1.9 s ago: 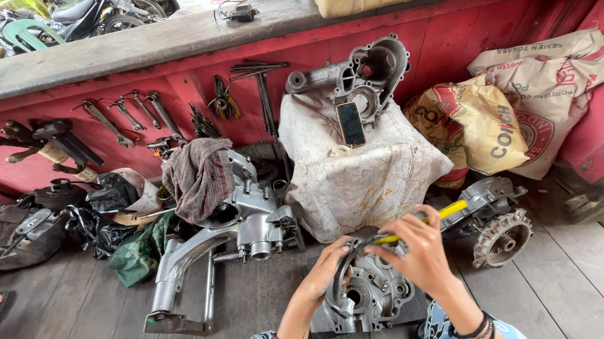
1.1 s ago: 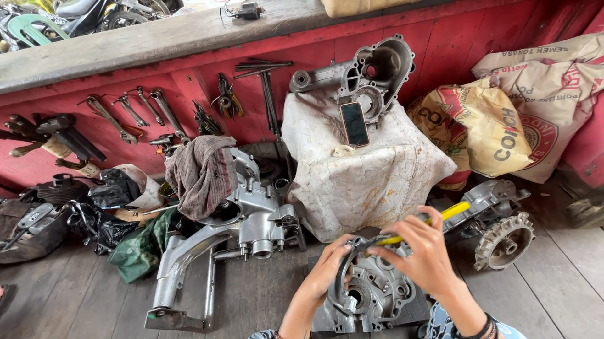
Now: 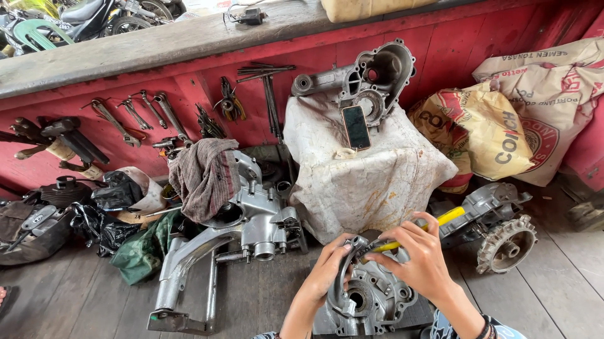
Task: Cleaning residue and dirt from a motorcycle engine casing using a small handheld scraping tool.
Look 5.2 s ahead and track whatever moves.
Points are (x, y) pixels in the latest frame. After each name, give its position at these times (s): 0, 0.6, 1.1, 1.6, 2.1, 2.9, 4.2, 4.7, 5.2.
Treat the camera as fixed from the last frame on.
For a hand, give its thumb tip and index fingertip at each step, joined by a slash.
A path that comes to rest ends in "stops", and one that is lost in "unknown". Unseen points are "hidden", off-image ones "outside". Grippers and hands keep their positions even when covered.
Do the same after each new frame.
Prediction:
yellow-handled wire brush: (413, 232) (425, 228) (408, 238) (416, 235) (417, 234) (413, 236) (422, 240) (414, 243) (422, 238)
curved silver metal bracket: (341, 275) (348, 273) (349, 269) (348, 271) (348, 270) (347, 268) (351, 278) stops
left hand: (346, 246)/(356, 237) (347, 248)/(355, 238) (341, 237)/(359, 243) (344, 236)/(363, 249) (344, 237)/(364, 247) (343, 236)/(362, 246) (345, 245)/(367, 252) stops
right hand: (368, 255)/(383, 241) (374, 242)/(391, 231) (358, 249)/(375, 239) (365, 244)/(381, 233) (364, 243)/(380, 233) (363, 249)/(379, 240) (372, 246)/(388, 238) (363, 259)/(377, 249) (372, 246)/(389, 238)

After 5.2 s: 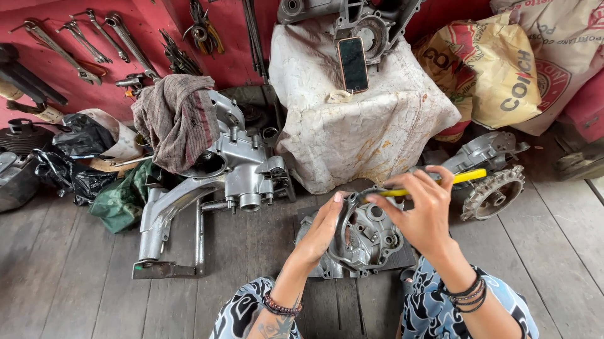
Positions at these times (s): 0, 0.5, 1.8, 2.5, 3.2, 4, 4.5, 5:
yellow-handled wire brush: (423, 186) (415, 193) (410, 191) (420, 195) (415, 196) (429, 189) (414, 191) (420, 196)
curved silver metal bracket: (343, 229) (343, 229) (354, 215) (357, 216) (354, 217) (359, 224) (335, 243) (340, 246)
left hand: (336, 193)/(359, 197) (340, 194)/(358, 192) (352, 204)/(359, 201) (351, 204)/(358, 200) (342, 206)/(360, 197) (371, 228)/(361, 207) (340, 198)/(358, 217) (351, 201)/(356, 230)
right hand: (366, 195)/(386, 186) (358, 205)/(374, 196) (377, 206)/(388, 187) (370, 219)/(387, 193) (366, 212)/(385, 195) (407, 186)/(415, 198) (377, 213)/(390, 192) (367, 228)/(387, 202)

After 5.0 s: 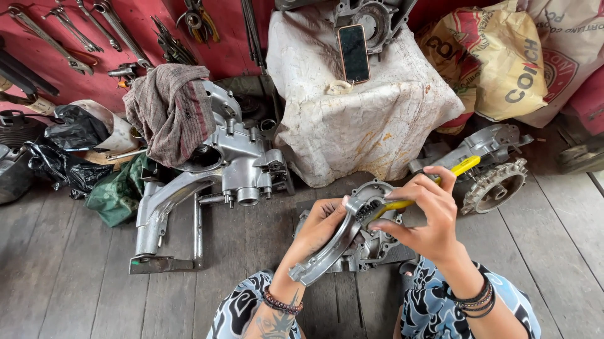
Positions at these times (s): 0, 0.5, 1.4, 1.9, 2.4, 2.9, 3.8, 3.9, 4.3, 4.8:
yellow-handled wire brush: (422, 191) (429, 187) (425, 189) (388, 201) (369, 214) (373, 212) (376, 221) (377, 220) (378, 219) (381, 223)
curved silver metal bracket: (338, 242) (336, 243) (336, 244) (323, 225) (317, 220) (318, 216) stops
left hand: (349, 195)/(354, 225) (348, 195)/(353, 224) (349, 197)/(351, 224) (316, 183)/(329, 188) (301, 173)/(327, 184) (309, 175)/(330, 183) (322, 180)/(335, 182) (322, 180)/(335, 182) (322, 184)/(336, 187) (319, 180)/(329, 180)
right hand: (366, 224)/(387, 197) (374, 220)/(398, 191) (374, 217)/(398, 190) (360, 226)/(366, 206) (352, 241)/(351, 230) (347, 242)/(350, 232) (351, 234)/(364, 229) (351, 235)/(363, 229) (352, 234)/(358, 226) (367, 229)/(378, 231)

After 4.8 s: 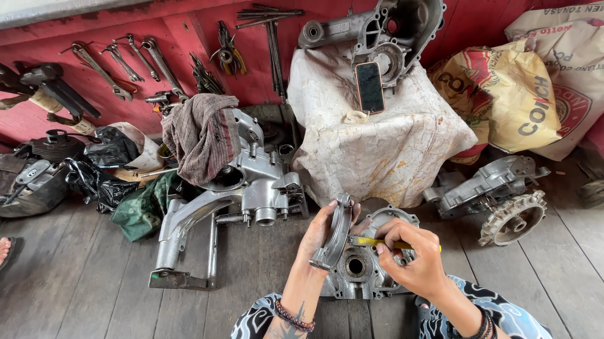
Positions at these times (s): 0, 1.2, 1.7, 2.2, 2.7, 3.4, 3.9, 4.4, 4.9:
yellow-handled wire brush: (394, 245) (384, 240) (383, 237) (386, 234) (380, 236) (397, 223) (403, 229) (401, 228) (396, 235)
left hand: (335, 202)/(345, 202) (347, 208)/(359, 208) (347, 207)/(358, 208) (343, 205)/(350, 199) (342, 202)/(349, 199) (345, 205)/(354, 201) (339, 201)/(355, 199) stops
right hand: (381, 250)/(391, 253) (361, 262)/(365, 250) (359, 256)/(370, 246) (359, 254)/(369, 243) (357, 255)/(366, 245) (363, 237)/(380, 229) (366, 228)/(382, 226) (367, 226)/(385, 222) (363, 238)/(379, 235)

